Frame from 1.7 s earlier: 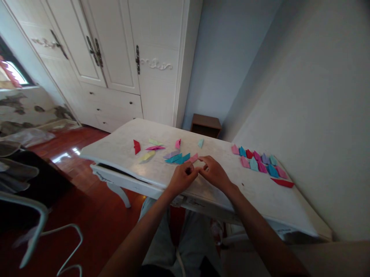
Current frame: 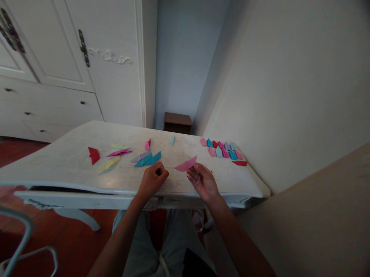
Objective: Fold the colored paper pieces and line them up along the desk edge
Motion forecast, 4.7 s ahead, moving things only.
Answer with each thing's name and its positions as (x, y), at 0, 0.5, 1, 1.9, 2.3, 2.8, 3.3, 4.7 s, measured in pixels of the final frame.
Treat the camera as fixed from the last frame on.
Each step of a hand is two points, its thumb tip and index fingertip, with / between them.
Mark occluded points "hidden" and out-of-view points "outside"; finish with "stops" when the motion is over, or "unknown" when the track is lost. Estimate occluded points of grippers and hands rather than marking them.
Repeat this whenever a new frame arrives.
light pink paper boat: (186, 165) (213, 163) (226, 165) (220, 160) (221, 159) (222, 160) (225, 160) (225, 160)
blue paper boat: (153, 160) (153, 160) (153, 160) (153, 160) (153, 160) (153, 160) (153, 160) (163, 156)
left hand: (165, 172)/(161, 176) (169, 170)/(164, 176) (176, 170)/(171, 176) (196, 169)/(189, 175) (196, 169)/(189, 175) (196, 169)/(189, 175) (191, 166)/(186, 172) (159, 159)/(158, 158)
right hand: (195, 166)/(194, 166) (219, 163)/(218, 163) (235, 165)/(232, 169) (220, 166)/(220, 160) (220, 165)/(221, 159) (222, 165)/(221, 159) (198, 166)/(194, 165) (189, 167)/(186, 169)

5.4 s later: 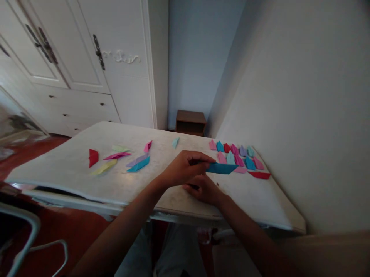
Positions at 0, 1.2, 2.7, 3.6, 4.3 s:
blue paper boat: (222, 168) (233, 175) (241, 175) (238, 177) (238, 177)
left hand: (209, 166)/(214, 164) (225, 174)/(225, 174) (235, 177)/(235, 173) (202, 172)/(200, 176) (154, 186)/(151, 194)
right hand: (185, 186)/(184, 189) (185, 196)/(181, 198) (187, 201)/(184, 202) (187, 195)/(185, 198) (145, 168)/(141, 163)

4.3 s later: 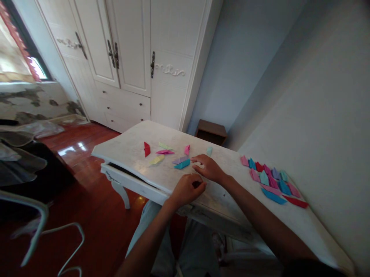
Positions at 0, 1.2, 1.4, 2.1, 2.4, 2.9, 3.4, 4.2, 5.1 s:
blue paper boat: (183, 165) (203, 154) (206, 164) (215, 179) (223, 183) (298, 203) (300, 208) (296, 202) (300, 205)
left hand: (205, 183)/(201, 190) (205, 178)/(202, 183) (206, 177)/(201, 178) (209, 183)/(204, 186) (210, 184)/(205, 186) (212, 178)/(206, 181) (222, 178)/(216, 181) stops
right hand: (193, 166)/(189, 162) (204, 162)/(205, 160) (207, 169)/(210, 169) (221, 180)/(219, 178) (229, 182)/(228, 183) (313, 204)/(307, 205) (317, 207)/(323, 207) (289, 204)/(288, 198) (275, 203)/(273, 193)

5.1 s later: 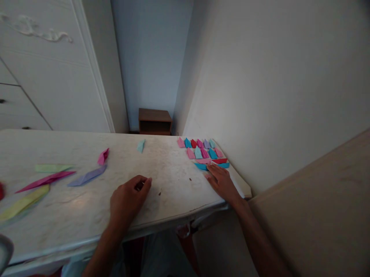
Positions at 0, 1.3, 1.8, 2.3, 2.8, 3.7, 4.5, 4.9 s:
lavender paper boat: (88, 178) (88, 178) (88, 178) (88, 178) (97, 178) (126, 202) (184, 170) (211, 175)
left hand: (149, 179)/(148, 184) (148, 179)/(147, 185) (148, 180)/(148, 186) (128, 181)/(129, 186) (88, 188)/(93, 183) (121, 207)/(124, 194) (177, 171)/(175, 171) (204, 176)/(205, 178)
right hand: (207, 175)/(205, 167) (196, 180)/(196, 166) (172, 187)/(168, 177) (164, 185)/(162, 186) (164, 186)/(163, 187) (164, 189)/(160, 188) (191, 169)/(189, 165) (218, 173)/(217, 167)

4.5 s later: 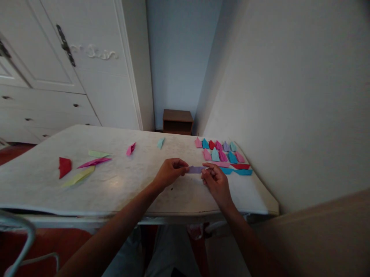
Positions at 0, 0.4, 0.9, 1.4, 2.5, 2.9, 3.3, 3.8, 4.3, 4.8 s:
lavender paper boat: (196, 169) (225, 179) (243, 178) (248, 179) stops
magenta paper boat: (131, 149) (131, 149) (131, 149) (131, 149) (131, 149) (129, 152) (119, 155) (121, 158) (120, 174) (129, 180)
left hand: (189, 169)/(188, 169) (219, 179)/(220, 181) (237, 180)/(235, 182) (234, 191)/(231, 193) (118, 176)/(116, 187) (116, 174)/(116, 184) (114, 172)/(113, 184) (112, 172)/(112, 183) (119, 176)/(114, 168) (122, 178)/(126, 179)
right hand: (203, 170)/(202, 165) (234, 178)/(235, 171) (240, 190)/(236, 181) (244, 187)/(243, 180) (134, 161)/(129, 154) (128, 157)/(130, 158) (116, 160)/(118, 151) (121, 161)/(116, 158) (123, 177)/(126, 171) (133, 178)/(141, 172)

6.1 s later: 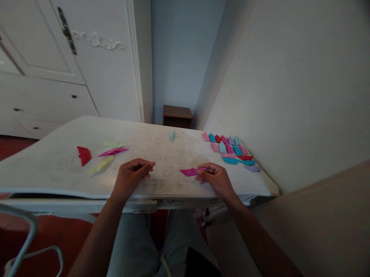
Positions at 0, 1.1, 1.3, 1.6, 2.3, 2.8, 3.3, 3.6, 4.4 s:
magenta paper boat: (191, 172) (228, 167) (230, 167) (231, 165) (234, 167) stops
yellow paper boat: (101, 165) (101, 165) (101, 165) (101, 165) (101, 165) (104, 166) (108, 167) (131, 164) (179, 158)
left hand: (154, 164)/(152, 168) (154, 163)/(150, 164) (153, 162)/(149, 163) (154, 162)/(149, 163) (151, 161)/(149, 167) (113, 162)/(113, 161) (97, 174)/(101, 173) (122, 168)/(121, 168) (171, 158)/(167, 158)
right hand: (197, 171)/(198, 169) (229, 173)/(224, 169) (231, 175)/(227, 168) (230, 174)/(228, 167) (197, 172)/(193, 168) (177, 174)/(174, 174) (175, 174)/(173, 174) (176, 173)/(173, 173) (186, 157)/(186, 164)

